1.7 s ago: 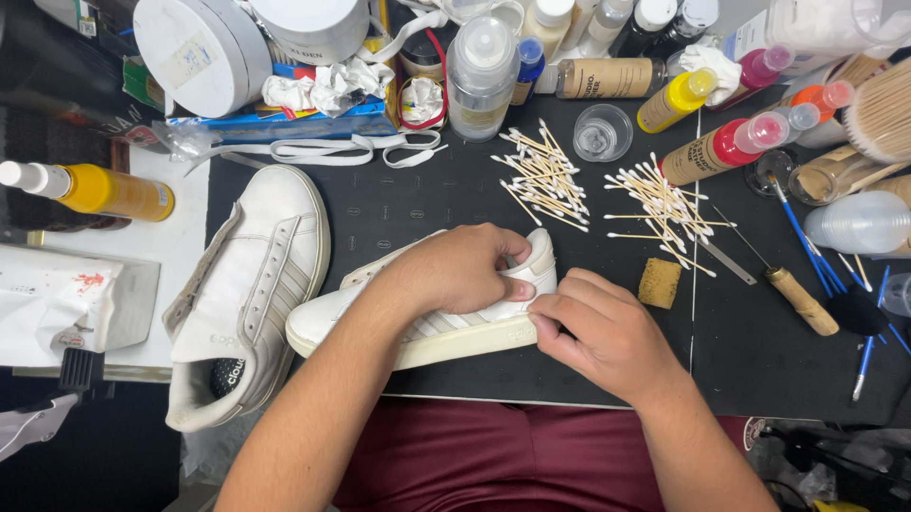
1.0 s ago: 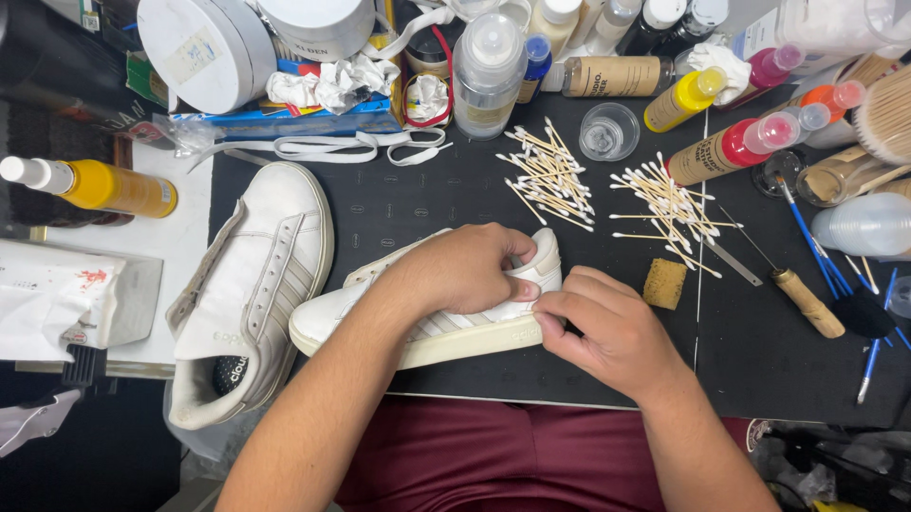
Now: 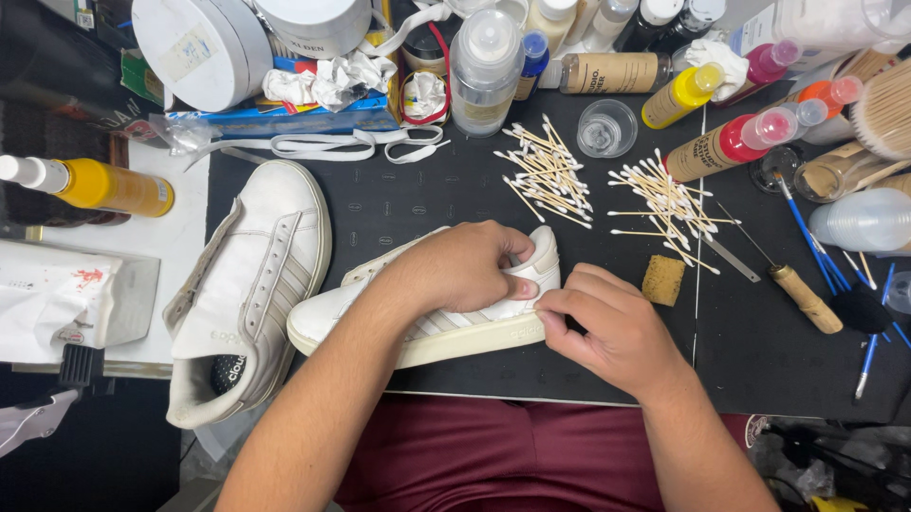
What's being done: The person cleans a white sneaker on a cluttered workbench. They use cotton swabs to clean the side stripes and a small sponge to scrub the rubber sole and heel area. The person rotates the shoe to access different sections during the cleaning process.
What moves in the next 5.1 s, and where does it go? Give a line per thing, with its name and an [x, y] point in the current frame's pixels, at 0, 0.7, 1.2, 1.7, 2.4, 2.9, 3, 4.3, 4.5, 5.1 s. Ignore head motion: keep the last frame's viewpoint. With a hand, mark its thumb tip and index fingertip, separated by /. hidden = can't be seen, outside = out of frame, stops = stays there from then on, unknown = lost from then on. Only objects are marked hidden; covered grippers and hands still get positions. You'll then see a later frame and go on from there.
left hand: [533, 295]/[531, 255] [534, 296]/[532, 256] [534, 298]/[534, 260] [535, 309]/[532, 280] stops

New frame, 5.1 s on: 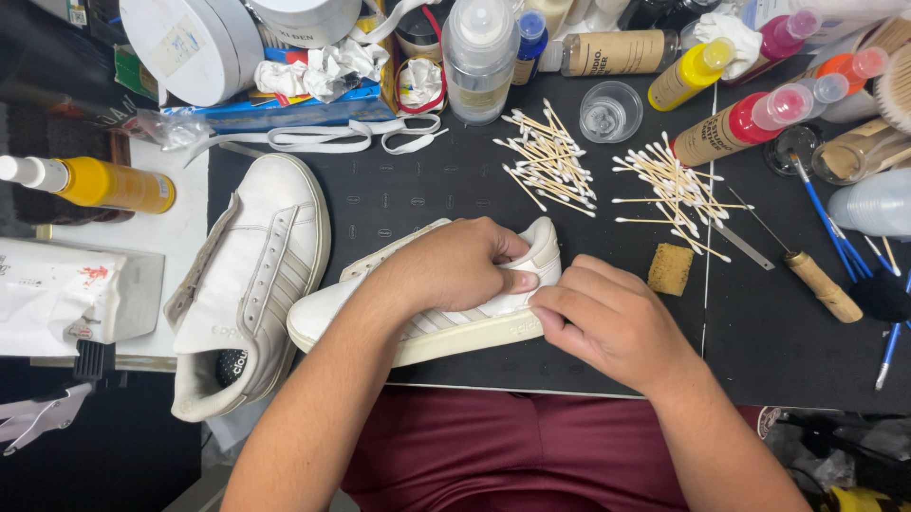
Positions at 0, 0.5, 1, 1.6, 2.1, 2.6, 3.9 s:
white sneaker: [430, 311] [431, 309] [428, 309] [427, 308] [427, 309] [429, 318] [451, 326]
small tan sponge: [670, 269] [670, 269] [670, 269] [670, 269] [670, 269] [670, 269] [542, 248]
cotton swab: hidden [590, 306] [561, 317] [560, 313] [575, 301] [633, 259] [633, 259]
left hand: [535, 284]/[535, 267] [538, 283]/[536, 271] [535, 282]/[534, 265] [535, 280]/[532, 261] [535, 281]/[534, 268] [519, 330]/[517, 294] [496, 255]/[475, 264]
right hand: [540, 315]/[540, 302] [578, 306]/[588, 292] [540, 320]/[549, 304] [534, 309]/[544, 298] [550, 300]/[558, 291] [667, 296]/[692, 257] [529, 277]/[543, 236]

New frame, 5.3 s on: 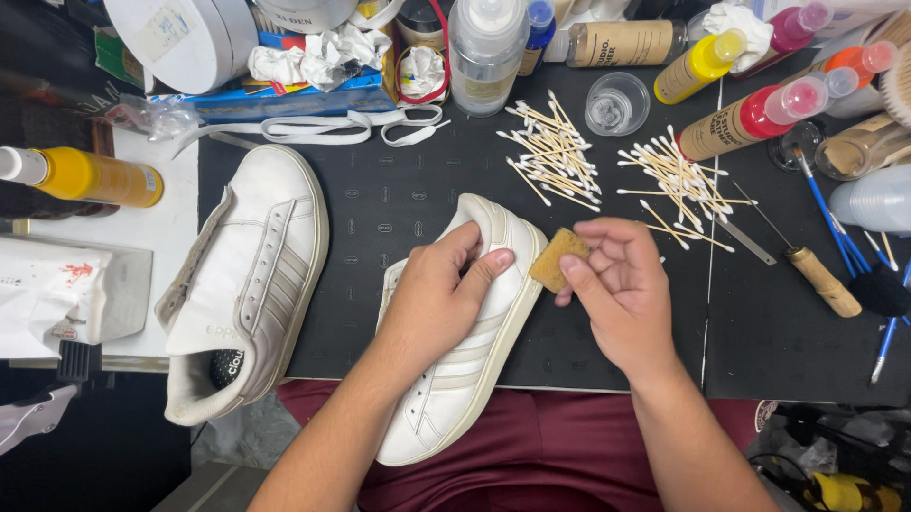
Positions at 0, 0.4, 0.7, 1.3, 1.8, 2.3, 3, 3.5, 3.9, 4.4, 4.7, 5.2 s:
white sneaker: [458, 329] [458, 329] [457, 328] [461, 330] [461, 331] [462, 333] [463, 333] [462, 333] [464, 332] [467, 335] [470, 333] [479, 323]
small tan sponge: [559, 262] [549, 260] [550, 261] [544, 287] [553, 268] [588, 276] [575, 269] [554, 277] [556, 268] [558, 286] [604, 270] [621, 274]
left hand: [511, 254]/[474, 271] [514, 254]/[479, 273] [515, 256]/[482, 274] [515, 257]/[483, 275] [515, 259]/[487, 276] [519, 260]/[486, 276] [519, 263]/[489, 277] [518, 261]/[493, 277] [520, 258]/[496, 274] [526, 265]/[498, 280] [525, 264]/[499, 277] [550, 254]/[513, 268]
right hand: [570, 260]/[581, 225] [537, 295]/[544, 245] [536, 298]/[535, 253] [531, 319]/[527, 281] [548, 300]/[549, 262] [614, 274]/[596, 248] [566, 301]/[579, 261] [533, 304]/[536, 279] [536, 297]/[541, 270] [535, 321]/[537, 296] [593, 303]/[605, 259] [615, 290]/[601, 243]

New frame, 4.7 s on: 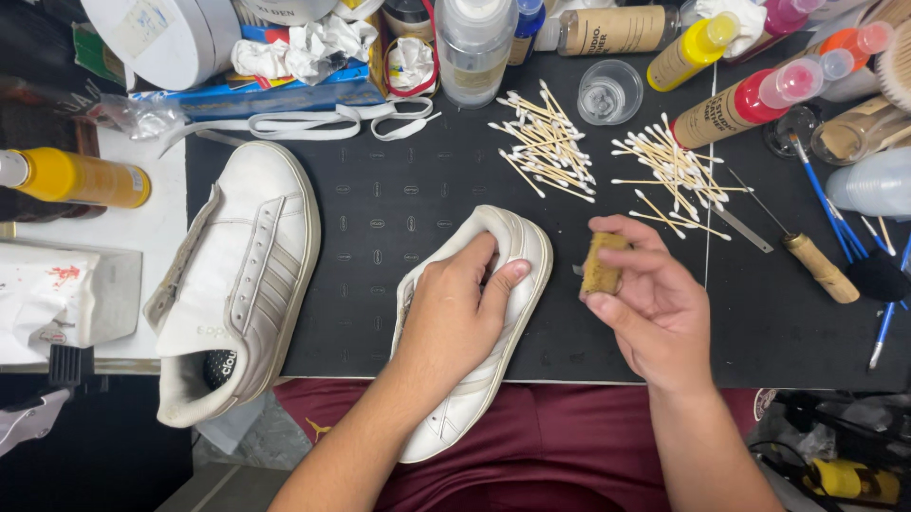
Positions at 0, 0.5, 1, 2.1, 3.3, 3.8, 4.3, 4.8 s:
small tan sponge: [602, 266] [618, 270] [582, 266] [581, 259] [574, 272] [568, 290] [575, 280] [569, 287]
left hand: [521, 261]/[496, 275] [547, 251]/[509, 266] [539, 252]/[504, 269] stops
right hand: [592, 299]/[603, 255] [613, 286]/[599, 239] [557, 293]/[563, 268] [557, 276]/[563, 258] [549, 288]/[559, 267] [542, 310]/[545, 293] [548, 298]/[551, 282] [544, 303]/[549, 292]

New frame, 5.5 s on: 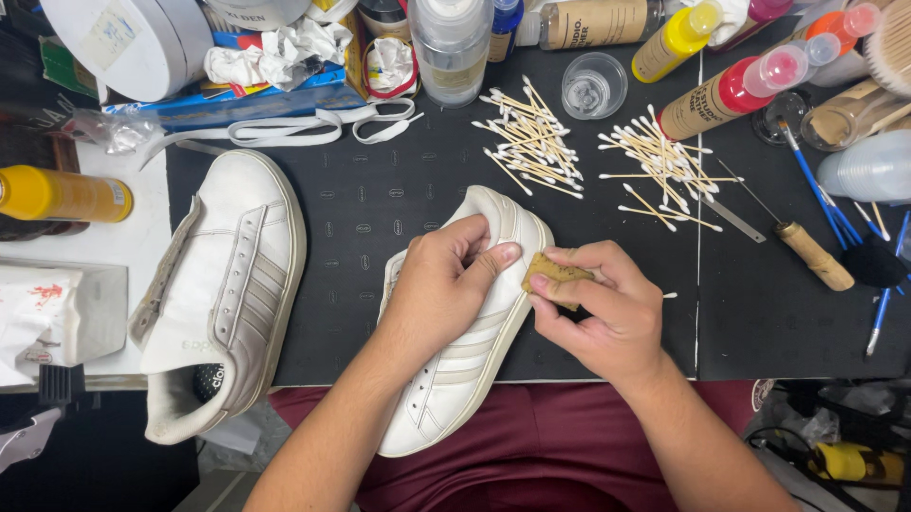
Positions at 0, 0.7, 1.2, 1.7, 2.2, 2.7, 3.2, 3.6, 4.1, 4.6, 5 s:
small tan sponge: [555, 279] [571, 263] [563, 275] [570, 260] [572, 248] [577, 248] [569, 259] [571, 248] [567, 251] [561, 276] [555, 289]
right hand: [534, 293]/[537, 281] [548, 278]/[555, 264] [538, 291]/[548, 283] [549, 279]/[558, 266] [552, 268]/[561, 257] [554, 267]/[567, 253] [548, 278]/[557, 265] [551, 267]/[559, 253] [545, 271]/[557, 260] [540, 296]/[557, 287] [535, 309]/[550, 300]

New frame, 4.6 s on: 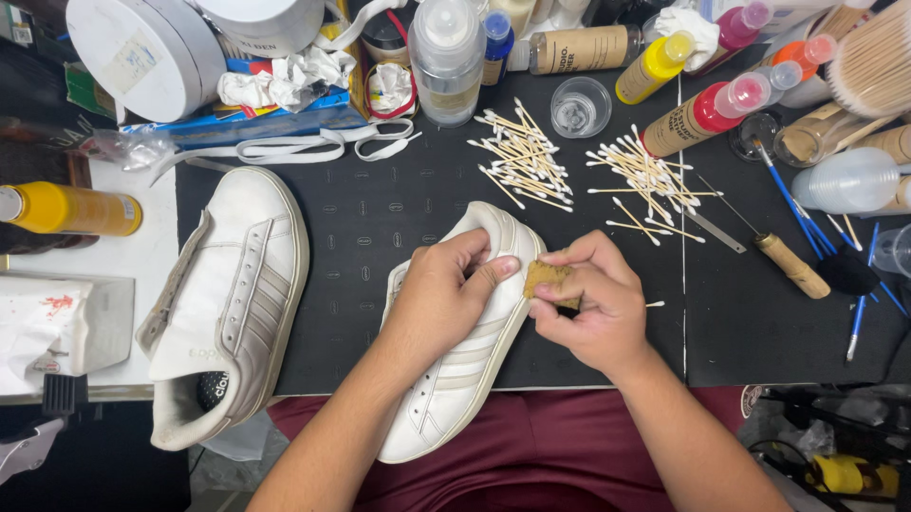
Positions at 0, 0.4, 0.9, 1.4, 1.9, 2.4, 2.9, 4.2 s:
white sneaker: [458, 331] [458, 332] [458, 332] [430, 320] [434, 268] [452, 244] stops
small tan sponge: [551, 283] [546, 296] [551, 278] [609, 328] [564, 309] [511, 339] [507, 325] [501, 298]
left hand: [515, 260]/[484, 278] [519, 260]/[483, 277] [517, 263]/[485, 276] [533, 315]/[524, 303] [458, 300]/[381, 258] [448, 269]/[402, 201] [456, 269]/[411, 201] [455, 267]/[410, 202]
right hand: [532, 302]/[547, 293] [528, 315]/[541, 306] [533, 293]/[545, 288] [600, 355]/[606, 310] [552, 335]/[557, 303] [502, 354]/[494, 341] [495, 331]/[494, 335] [491, 308]/[495, 314]

